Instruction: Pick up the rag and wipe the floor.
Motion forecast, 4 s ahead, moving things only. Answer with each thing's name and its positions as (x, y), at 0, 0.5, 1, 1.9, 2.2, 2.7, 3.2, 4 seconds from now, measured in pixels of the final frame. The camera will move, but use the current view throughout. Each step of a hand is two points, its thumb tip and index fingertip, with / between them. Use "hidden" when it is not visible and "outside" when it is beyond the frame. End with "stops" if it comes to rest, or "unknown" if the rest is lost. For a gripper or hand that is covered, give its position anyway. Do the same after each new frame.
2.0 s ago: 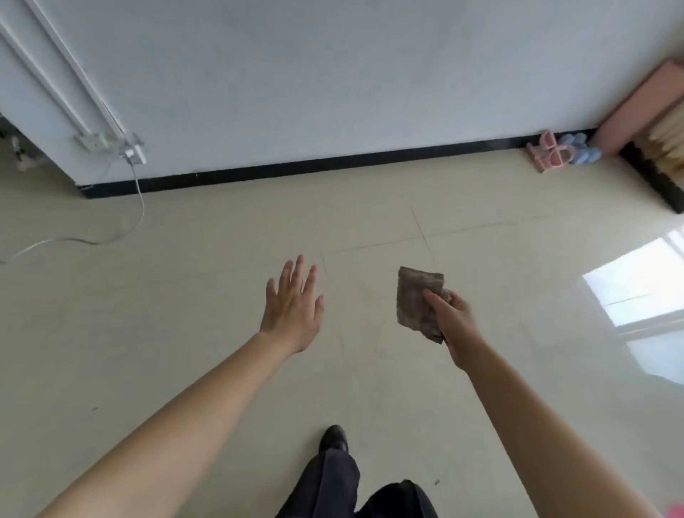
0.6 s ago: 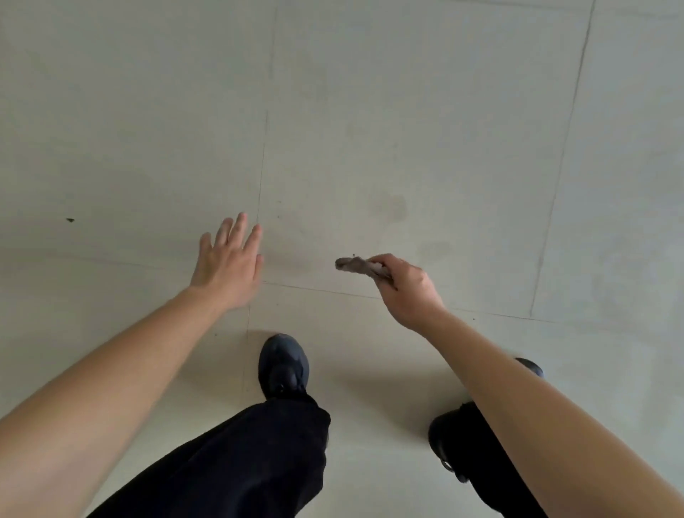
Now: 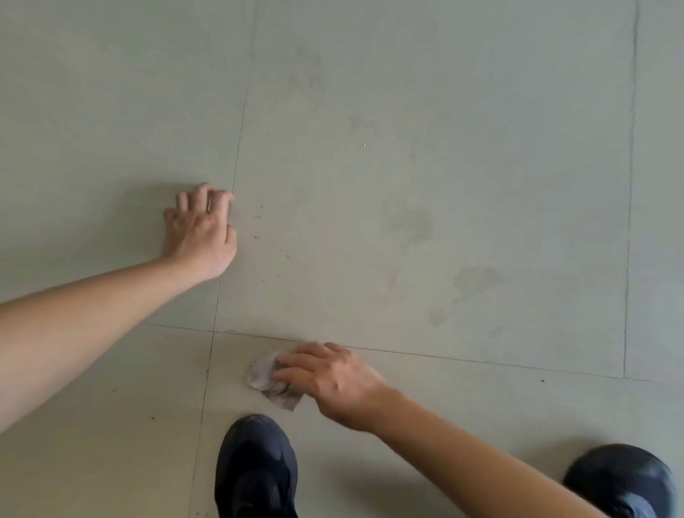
grey folded rag: (276, 380) (281, 311) (261, 207) (302, 158) (342, 48) outside (274, 17) (370, 71)
left hand: (220, 227)/(222, 205) (181, 244)/(206, 199) (172, 214)/(192, 180) (207, 112)/(206, 74) (206, 110)/(206, 76) (216, 94)/(203, 70) (209, 96)/(203, 72) (210, 95)/(203, 70)
right hand: (312, 374)/(283, 365) (298, 338)/(271, 319) (274, 236)/(244, 223) (324, 167)/(301, 167) (335, 67)/(319, 59) (331, 8)/outside (285, 43)/(266, 34) (386, 99)/(365, 74)

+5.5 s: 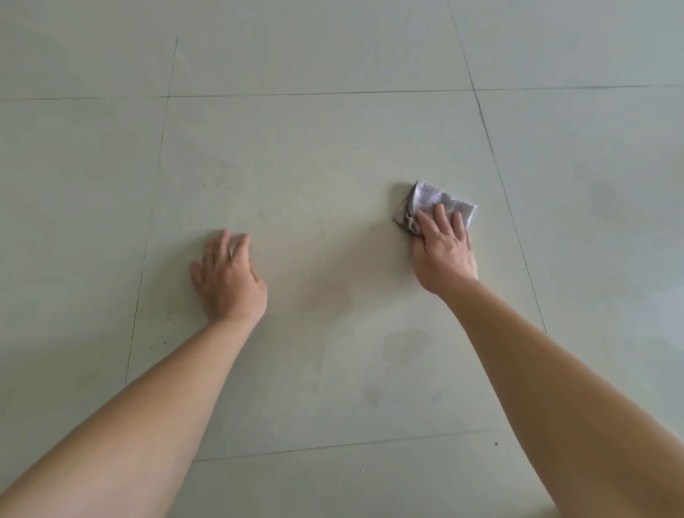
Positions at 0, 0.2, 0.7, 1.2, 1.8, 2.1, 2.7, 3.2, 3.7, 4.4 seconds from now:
grey folded rag: (434, 210) (343, 313) (490, 345) (577, 389) (510, 274) (390, 267) (461, 212) (517, 165) (325, 125) (223, 125)
left hand: (242, 270)/(243, 239) (243, 273)/(243, 239) (285, 281)/(288, 245) (297, 285)/(303, 254) (262, 283)/(271, 248) (249, 277)/(260, 242) (238, 274)/(243, 240) (253, 207)/(238, 187) (260, 193)/(236, 178) (259, 192)/(239, 185)
right hand: (419, 235)/(418, 209) (347, 362)/(332, 328) (461, 382)/(470, 344) (539, 399)/(563, 378) (483, 297)/(487, 271) (365, 303)/(369, 267) (432, 233)/(443, 204) (493, 172)/(500, 162) (330, 154)/(322, 143) (236, 150)/(217, 141)

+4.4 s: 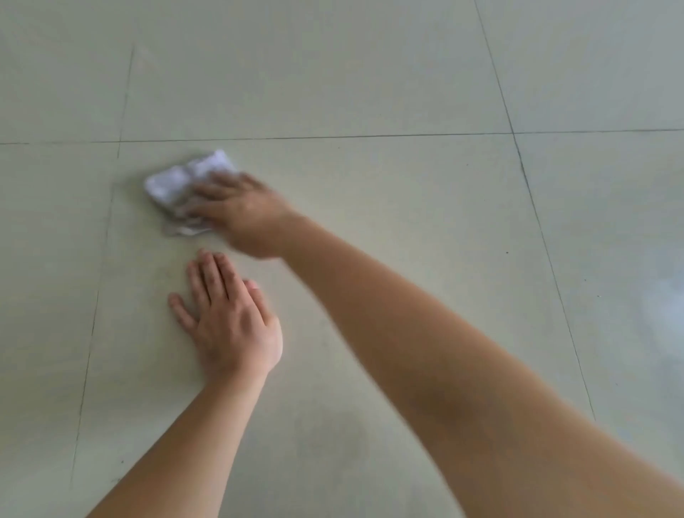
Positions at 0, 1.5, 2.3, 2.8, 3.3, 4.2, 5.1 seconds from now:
grey folded rag: (192, 190) (670, 506) (618, 489) outside outside (600, 306) outside
left hand: (242, 288)/(215, 269) (534, 428)/(525, 375) (533, 437)/(544, 404) (535, 412)/(535, 372) (508, 361)/(519, 317) (509, 299)/(507, 279) (495, 227)/(496, 187)
right hand: (211, 224)/(186, 209) outside/(635, 506) outside outside outside (609, 347)/(581, 302) outside

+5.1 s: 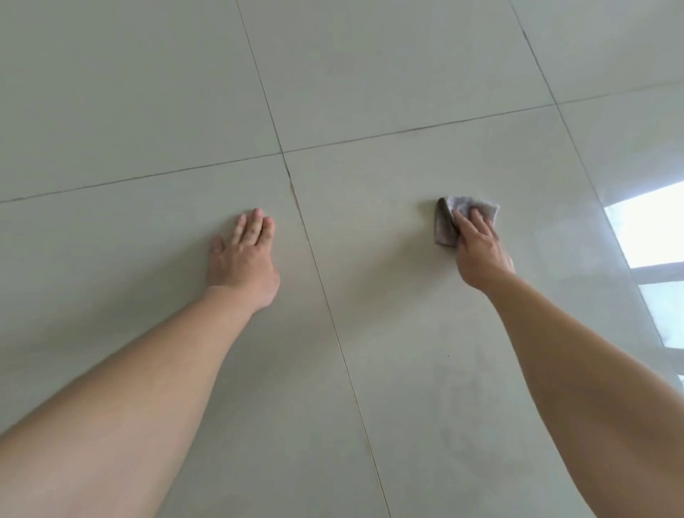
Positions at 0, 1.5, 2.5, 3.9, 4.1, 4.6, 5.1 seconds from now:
grey folded rag: (465, 220) (472, 189) (596, 384) (630, 332) (498, 298) (586, 261) (633, 252)
left hand: (265, 254)/(265, 212) (258, 243)/(261, 207) (435, 335)/(426, 306) (447, 327)/(440, 302) (443, 315)/(437, 290) (426, 298)/(418, 272) (434, 242)/(419, 208)
right hand: (465, 237)/(457, 209) (465, 211)/(456, 181) (585, 412)/(585, 376) (610, 348)/(618, 318) (498, 322)/(487, 293) (565, 277)/(572, 247) (615, 259)/(622, 241)

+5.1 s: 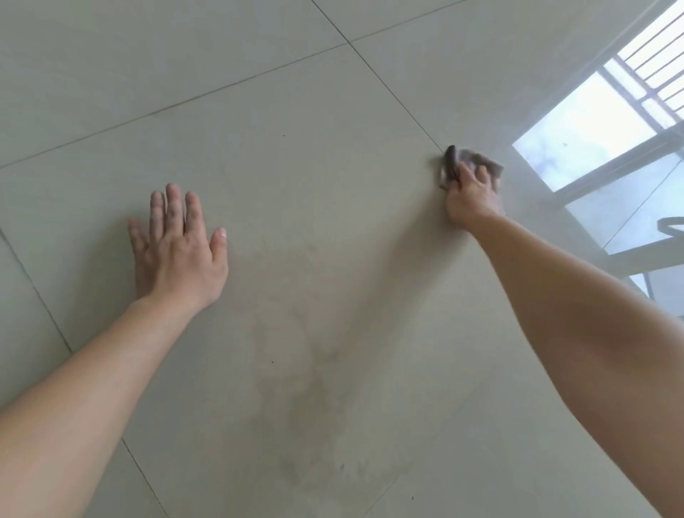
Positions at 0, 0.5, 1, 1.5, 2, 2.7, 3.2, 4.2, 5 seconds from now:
grey folded rag: (470, 170) (251, 134) (201, 104) (378, 75) (581, 235) (605, 220) (560, 166) (491, 102) (383, 59)
left hand: (216, 228)/(184, 193) (223, 217)/(187, 191) (224, 219)/(188, 194) (226, 220)/(191, 192) (231, 223)/(192, 205) (478, 107)/(474, 81) (431, 148)/(410, 121) (371, 105)/(357, 80) (347, 78)/(324, 51)
right hand: (454, 183)/(459, 163) (267, 157)/(242, 138) (209, 131)/(193, 114) (365, 97)/(361, 74) (563, 250)/(567, 231) (583, 229)/(591, 219) (556, 179)/(557, 163) (489, 121)/(482, 103) (401, 87)/(379, 73)

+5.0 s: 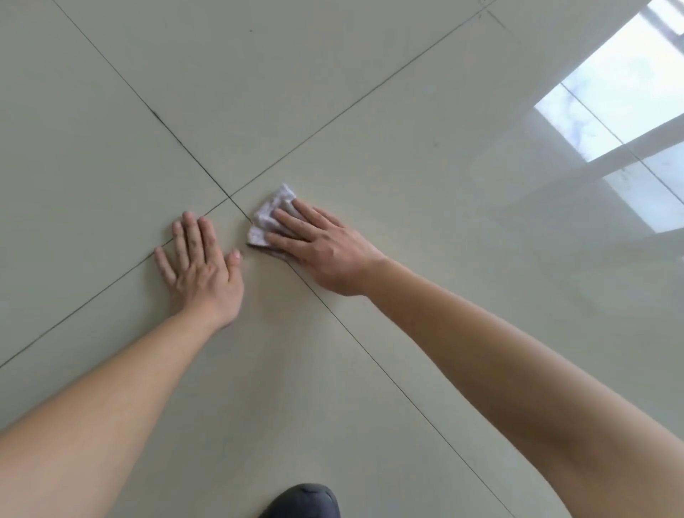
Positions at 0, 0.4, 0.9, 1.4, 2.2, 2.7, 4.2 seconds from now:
grey folded rag: (275, 220) (331, 124) (566, 248) (565, 276) (626, 272) (506, 192) (472, 125)
left hand: (231, 252)/(196, 220) (232, 251)/(197, 218) (235, 254)/(200, 222) (460, 214)/(431, 167) (473, 226)/(433, 171) (470, 214)/(429, 172) (392, 167)/(369, 135)
right hand: (301, 254)/(272, 235) (324, 153)/(312, 119) (547, 264)/(558, 238) (553, 297)/(566, 270) (607, 284)/(623, 263) (507, 229)/(496, 203) (479, 153)/(467, 133)

